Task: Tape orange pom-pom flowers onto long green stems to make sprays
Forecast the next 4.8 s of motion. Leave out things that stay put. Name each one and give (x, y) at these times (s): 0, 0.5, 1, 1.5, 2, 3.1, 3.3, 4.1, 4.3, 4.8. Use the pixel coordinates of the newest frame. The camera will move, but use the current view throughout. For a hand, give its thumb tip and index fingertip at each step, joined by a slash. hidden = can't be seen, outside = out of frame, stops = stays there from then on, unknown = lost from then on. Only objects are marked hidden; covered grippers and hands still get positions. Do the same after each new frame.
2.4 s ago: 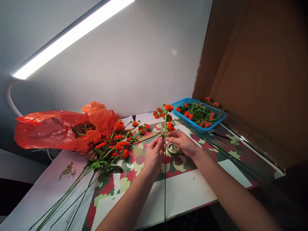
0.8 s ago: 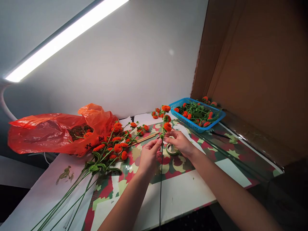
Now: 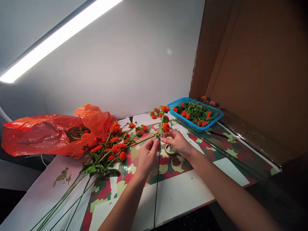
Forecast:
long green stem with orange pom-pom flowers: (160, 144) (161, 144) (160, 143) (159, 144) (157, 145) (159, 151) stops
left hand: (160, 139)/(160, 148) (162, 139)/(160, 149) (161, 141)/(161, 142) (163, 143)/(161, 142) (161, 143)/(159, 144) (163, 149)/(161, 155) (162, 149)/(160, 155) (161, 147)/(162, 150) (161, 148)/(162, 149) (161, 149)/(164, 153)
right hand: (160, 139)/(162, 139) (160, 139)/(162, 139) (160, 138)/(162, 138) (159, 138)/(162, 139) (159, 141)/(160, 141) (163, 150)/(158, 149) (162, 151)/(157, 146) (161, 148)/(159, 144) (160, 148)/(160, 144) (160, 149)/(160, 147)

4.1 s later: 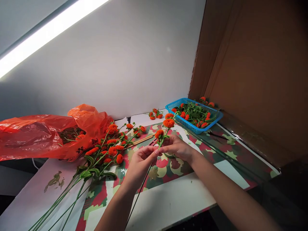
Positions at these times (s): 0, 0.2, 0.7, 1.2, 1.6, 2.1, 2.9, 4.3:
right hand: (159, 151)/(158, 147) (158, 152)/(158, 147) (158, 153)/(159, 150) (159, 152)/(160, 149) (158, 149)/(160, 146) (157, 147)/(156, 138) (158, 149)/(157, 147) (157, 146)/(156, 151)

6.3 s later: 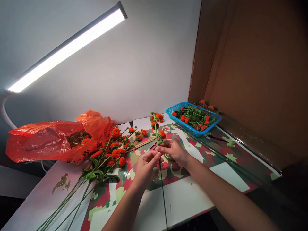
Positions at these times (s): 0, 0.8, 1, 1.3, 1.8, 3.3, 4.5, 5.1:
long green stem with orange pom-pom flowers: (159, 153) (156, 154) (156, 154) (157, 153) (158, 151) (157, 151) (166, 147) (171, 137)
left hand: (162, 153)/(162, 157) (160, 152)/(161, 156) (159, 152)/(161, 157) (160, 152)/(162, 160) (160, 152)/(160, 155) (160, 151)/(160, 153) (159, 141)/(163, 146) (155, 117)/(155, 121)
right hand: (157, 148)/(157, 151) (158, 149)/(157, 150) (157, 150)/(156, 151) (158, 151)/(158, 153) (158, 149)/(158, 150) (158, 147)/(158, 150) (164, 141)/(166, 145) (170, 134)/(169, 137)

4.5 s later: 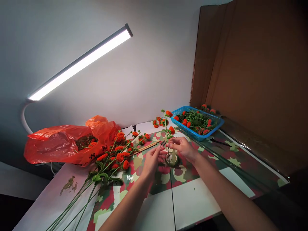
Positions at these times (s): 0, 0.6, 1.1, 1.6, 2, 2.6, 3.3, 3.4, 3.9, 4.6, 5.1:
long green stem with orange pom-pom flowers: (168, 150) (173, 140) (173, 141) (173, 143) (169, 146) (167, 148) stops
single orange pom-pom flower sprig: hidden (156, 125) (155, 124) (159, 131) (165, 136) (165, 134) (164, 136) (164, 136) (163, 136) (161, 138) (160, 137)
left hand: (162, 145)/(165, 149) (157, 121)/(157, 125) (156, 122)/(156, 126) (164, 132)/(162, 139) (168, 141)/(167, 141) (166, 144)/(165, 143) (171, 148)/(168, 143) (170, 148)/(167, 143) (169, 148)/(168, 145) (168, 148)/(166, 146) (166, 147)/(163, 145)
right hand: (166, 145)/(168, 148) (172, 137)/(172, 141) (172, 137)/(173, 140) (171, 138)/(171, 141) (168, 140)/(168, 143) (166, 141)/(166, 143) (166, 141)/(166, 143) stops

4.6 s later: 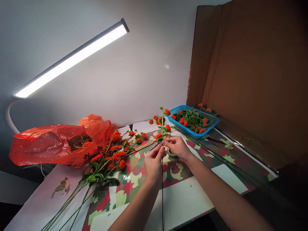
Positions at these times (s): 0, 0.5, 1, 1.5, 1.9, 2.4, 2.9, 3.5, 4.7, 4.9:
single orange pom-pom flower sprig: (158, 137) (157, 136) (164, 154) hidden hidden hidden hidden (152, 141) (155, 141) (156, 141)
left hand: (165, 147)/(163, 145) (163, 146)/(160, 144) (165, 152)/(165, 153) (167, 152)/(170, 155) (167, 153)/(168, 157) (167, 154)/(169, 157) (163, 152)/(167, 154) (159, 148)/(159, 149) unknown
right hand: (162, 141)/(161, 143) (162, 142)/(161, 143) (163, 142)/(162, 142) (166, 143)/(164, 144) (163, 145)/(163, 147) (163, 147)/(164, 150) (164, 146)/(164, 148) (165, 145)/(166, 146) (164, 143)/(161, 144) (162, 146)/(162, 146)

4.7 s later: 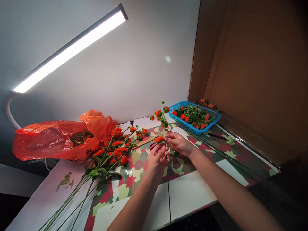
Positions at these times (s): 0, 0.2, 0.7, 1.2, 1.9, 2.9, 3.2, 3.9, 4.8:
single orange pom-pom flower sprig: (156, 137) (157, 137) (162, 137) (159, 134) (157, 135) (157, 134) (157, 133) (161, 133) (166, 131)
right hand: (165, 139)/(162, 140) (163, 141)/(163, 141) (160, 143)/(160, 144) (161, 143)/(162, 145) (161, 143)/(163, 145) (160, 142)/(158, 142) (160, 141)/(159, 139) (160, 141)/(160, 142) (160, 138)/(161, 140)

